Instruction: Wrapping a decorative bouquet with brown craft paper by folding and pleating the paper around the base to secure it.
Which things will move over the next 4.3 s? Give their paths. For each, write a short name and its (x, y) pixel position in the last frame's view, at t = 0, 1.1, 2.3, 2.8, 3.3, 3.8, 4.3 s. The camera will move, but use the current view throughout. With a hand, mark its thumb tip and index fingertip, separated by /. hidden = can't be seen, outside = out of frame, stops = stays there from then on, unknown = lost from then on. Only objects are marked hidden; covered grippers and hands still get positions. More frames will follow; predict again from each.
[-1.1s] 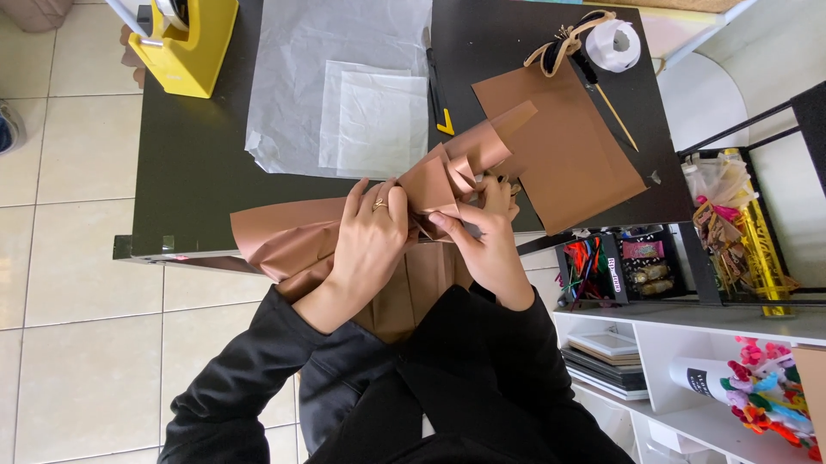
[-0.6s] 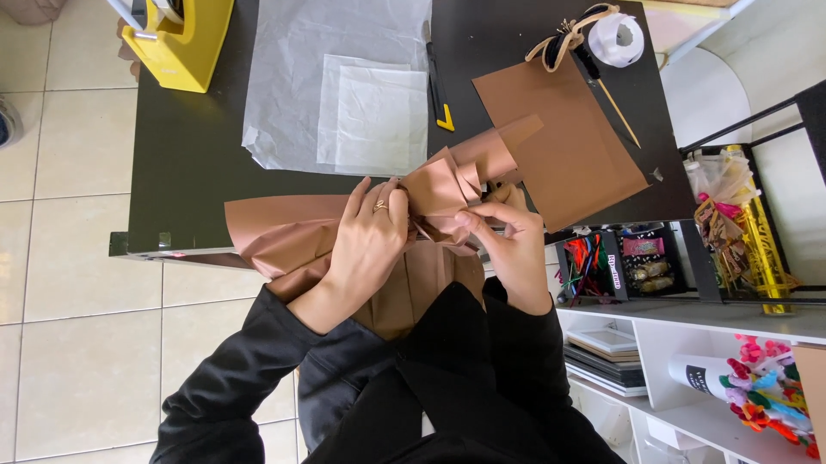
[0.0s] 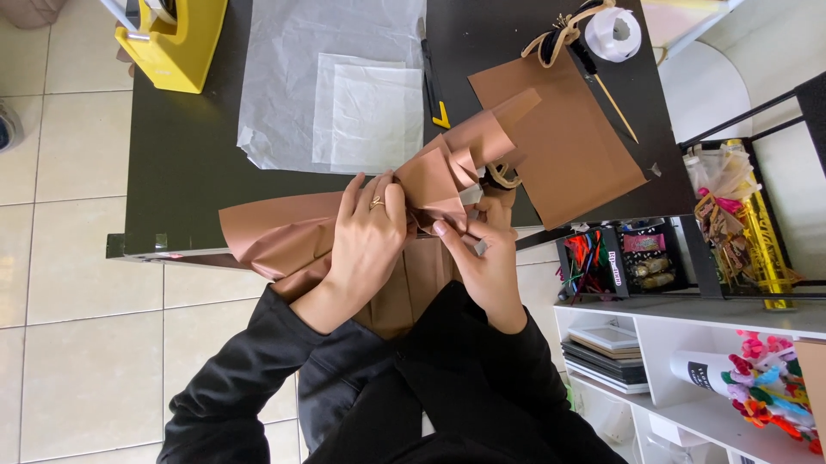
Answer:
flower bouquet wrapped in brown paper: (426, 200) (423, 202) (423, 182) (416, 179) (389, 171) (360, 161) (328, 148)
left hand: (397, 205)/(391, 202) (404, 237)/(380, 205) (441, 250)/(387, 240) (423, 242)/(377, 234) (413, 232)/(366, 231) (394, 223)/(359, 212) (366, 211)/(336, 220)
right hand: (437, 226)/(450, 251) (498, 215)/(488, 218) (454, 240)/(459, 216) (429, 250)/(442, 213) (407, 256)/(422, 208) (395, 257)/(411, 207) (367, 250)/(379, 201)

